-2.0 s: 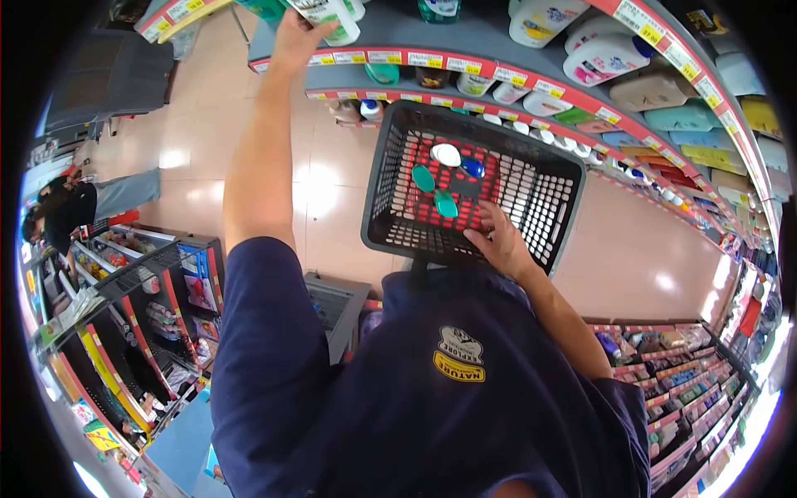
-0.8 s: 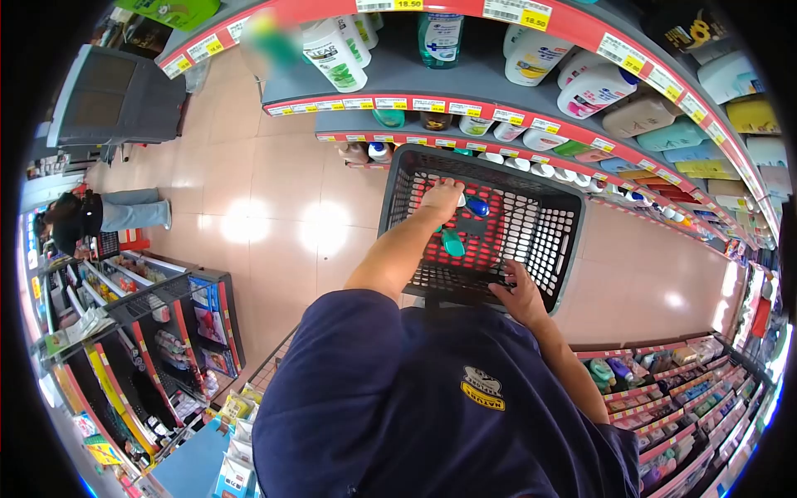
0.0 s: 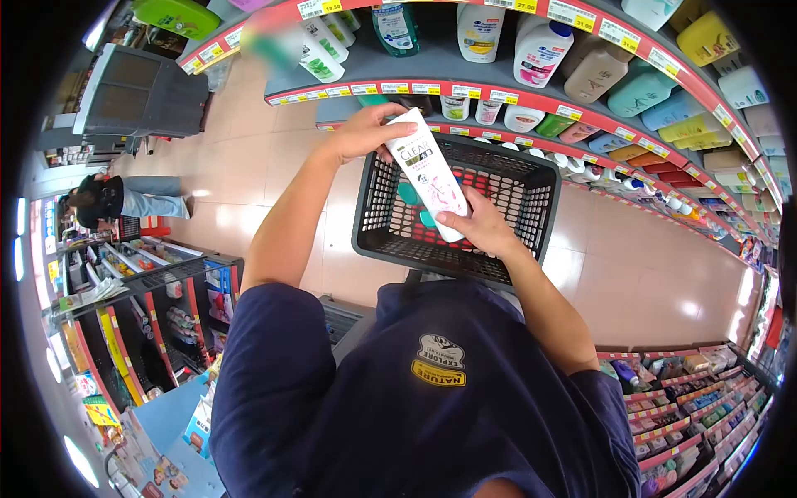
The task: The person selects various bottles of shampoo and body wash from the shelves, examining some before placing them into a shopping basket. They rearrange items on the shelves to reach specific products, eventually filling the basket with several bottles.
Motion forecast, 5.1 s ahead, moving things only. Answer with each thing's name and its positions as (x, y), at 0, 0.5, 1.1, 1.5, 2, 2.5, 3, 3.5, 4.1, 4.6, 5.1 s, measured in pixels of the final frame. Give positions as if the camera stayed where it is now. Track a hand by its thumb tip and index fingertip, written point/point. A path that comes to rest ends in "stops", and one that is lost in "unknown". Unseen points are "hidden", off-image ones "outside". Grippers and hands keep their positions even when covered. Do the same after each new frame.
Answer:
white and pink Clear shampoo bottle: (427, 172) (455, 219) (383, 180) (323, 105) (336, 53) (342, 42) (342, 47) (345, 45) stops
left hand: (415, 126)/(412, 119) (445, 168)/(436, 154) (377, 147)/(366, 131) (328, 104)/(331, 76) (312, 79)/(293, 67) (329, 73)/(313, 62) (329, 72)/(318, 65) (332, 71)/(318, 56) (337, 70)/(329, 54) (335, 73)/(325, 56) (344, 165)/(340, 150)
right hand: (438, 216)/(448, 194) (460, 251)/(462, 239) (392, 212)/(402, 205) (330, 145)/(355, 127) (331, 71)/(361, 60) (337, 51)/(362, 33) (340, 61)/(357, 45) (341, 64)/(364, 45) (348, 67)/(368, 52) (394, 107)/(414, 90) (410, 224)/(431, 199)

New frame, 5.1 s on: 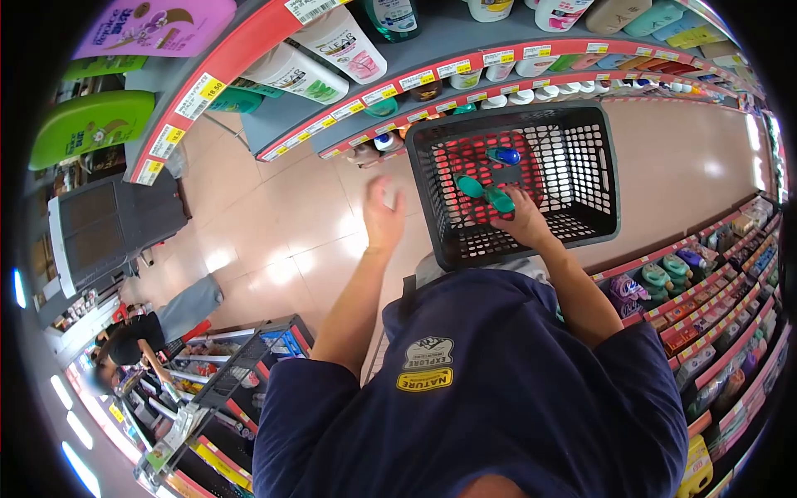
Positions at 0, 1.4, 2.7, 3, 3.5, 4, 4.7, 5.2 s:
light teal Rejoice shampoo bottle: (498, 199) (518, 192) (436, 173) (371, 194) (221, 167) (229, 122) (225, 116) (234, 117)
left hand: (402, 191)/(389, 177) (490, 220)/(475, 188) (427, 196)/(425, 179) (368, 210)/(368, 190) (223, 172)/(220, 163) (227, 124)/(217, 118) (243, 108)/(227, 114) (241, 125)/(214, 131)
right hand: (497, 221)/(506, 185) (548, 177)/(543, 170) (434, 205)/(437, 175) (379, 231)/(381, 184) (428, 245)/(429, 223) (442, 253)/(446, 231) (456, 227)/(466, 203) (457, 200)/(467, 168)

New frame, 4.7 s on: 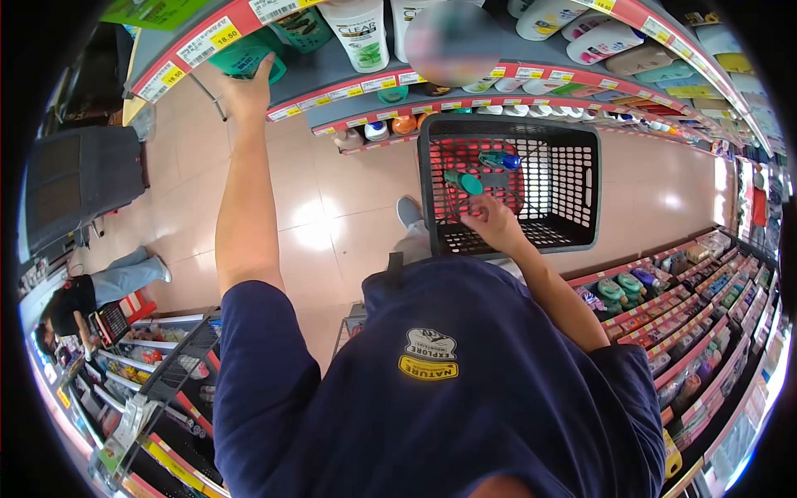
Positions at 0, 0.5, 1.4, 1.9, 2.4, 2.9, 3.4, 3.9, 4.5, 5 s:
dark teal Rejoice shampoo bottle: (467, 183) (462, 181) (455, 193) (394, 169) (272, 68) (302, 48) (298, 44) (304, 49) stops
teal mouthwash bottle with blue cap: (501, 161) (501, 161) (501, 161) (501, 161) (501, 161) (501, 161) (501, 161) (497, 160) (498, 172) (438, 185)
left hand: (271, 53)/(248, 56) (259, 72)/(224, 74) (458, 222)/(449, 186) (406, 201)/(390, 162) (290, 66)/(276, 58) (316, 46)/(302, 33) (332, 54)/(301, 46) (332, 66)/(308, 50) (366, 169)/(344, 148) (429, 220)/(417, 169)
right hand: (465, 220)/(474, 198) (460, 195)/(472, 166) (482, 181)/(478, 160) (407, 148)/(403, 132) (440, 223)/(439, 209) (449, 238)/(453, 226) (473, 206)/(478, 198) (505, 168)/(517, 149) (513, 175)/(521, 165) (456, 204)/(451, 173)

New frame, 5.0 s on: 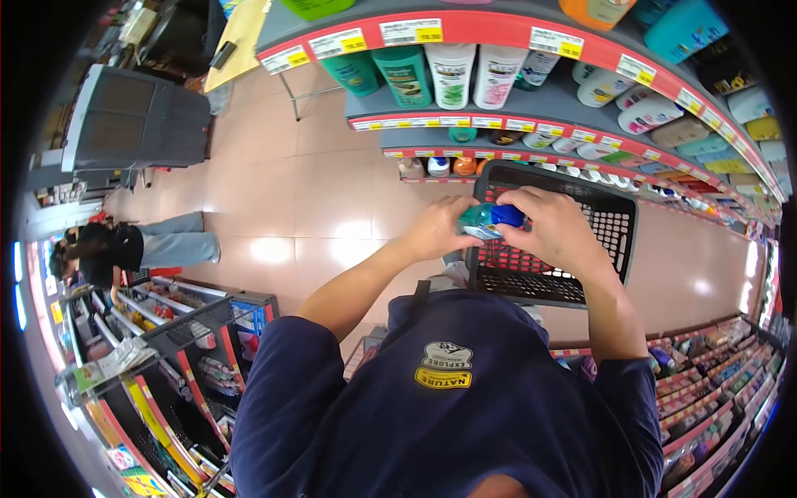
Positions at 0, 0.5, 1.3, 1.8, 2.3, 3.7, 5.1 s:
teal mouthwash bottle with blue cap: (489, 219) (331, 98) (340, 86) (341, 86) stops
left hand: (477, 245)/(476, 200) (346, 109)/(333, 94) (355, 99)/(341, 80) (365, 102)/(348, 83) stops
right hand: (505, 229)/(505, 203) (482, 241)/(488, 209) (538, 99)/(568, 84) (521, 73)/(551, 61) (536, 92)/(559, 78) (577, 22)/(578, 19) (533, 101)/(561, 91)

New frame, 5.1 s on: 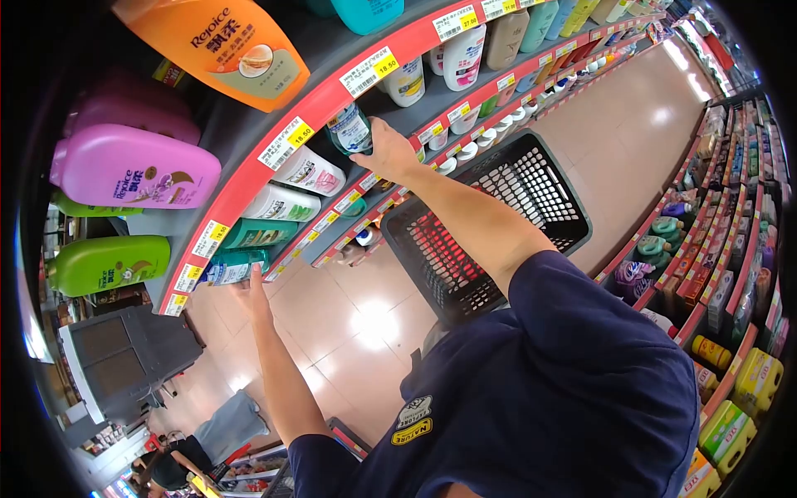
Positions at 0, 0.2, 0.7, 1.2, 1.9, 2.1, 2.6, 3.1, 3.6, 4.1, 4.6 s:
black shopping basket: (486, 227) (486, 227) (486, 227) (486, 227) (486, 227) (486, 227) (481, 222) (475, 223) (482, 225) (490, 218) (490, 211)
right hand: (357, 158)/(372, 123) (360, 155)/(374, 121) (387, 103)/(435, 64) (392, 103)/(427, 72) (399, 111)/(449, 76) (475, 152)/(503, 128) (572, 227)/(582, 218) (606, 226)/(604, 225) (622, 251)/(621, 250) (634, 226)/(632, 226) (662, 189)/(660, 189)

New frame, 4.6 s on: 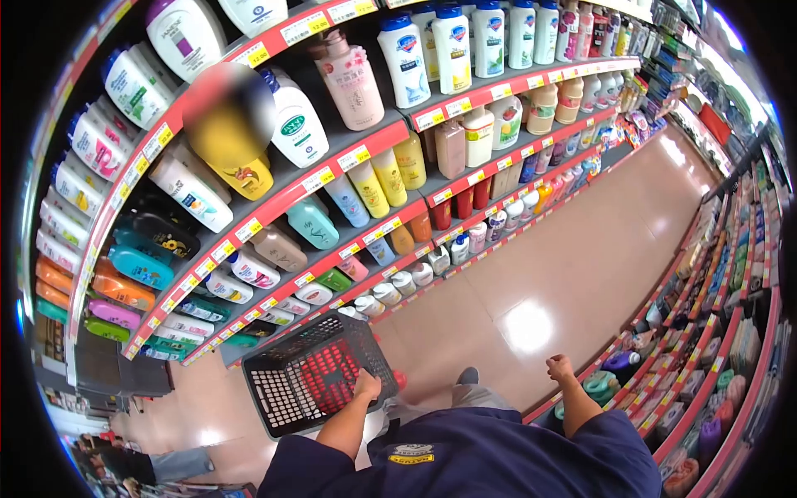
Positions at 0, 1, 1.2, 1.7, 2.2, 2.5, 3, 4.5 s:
black shopping basket: (319, 371) (330, 374) (338, 375) (384, 375) (384, 369) (415, 340) (447, 314) (452, 311)
left hand: (378, 377)/(364, 376) (393, 373)/(377, 369) (406, 373)/(390, 369) (473, 352)/(454, 350) (468, 340)/(449, 336) (508, 296)/(491, 296) (541, 271)/(527, 272) (423, 49)/(377, 50)
right hand: (546, 361)/(548, 360) (534, 350)/(536, 348) (568, 328)/(570, 327) (546, 328)/(548, 325) (588, 279)/(589, 278) (600, 249)/(599, 248) (582, 258)/(580, 257) (575, 232)/(574, 233)

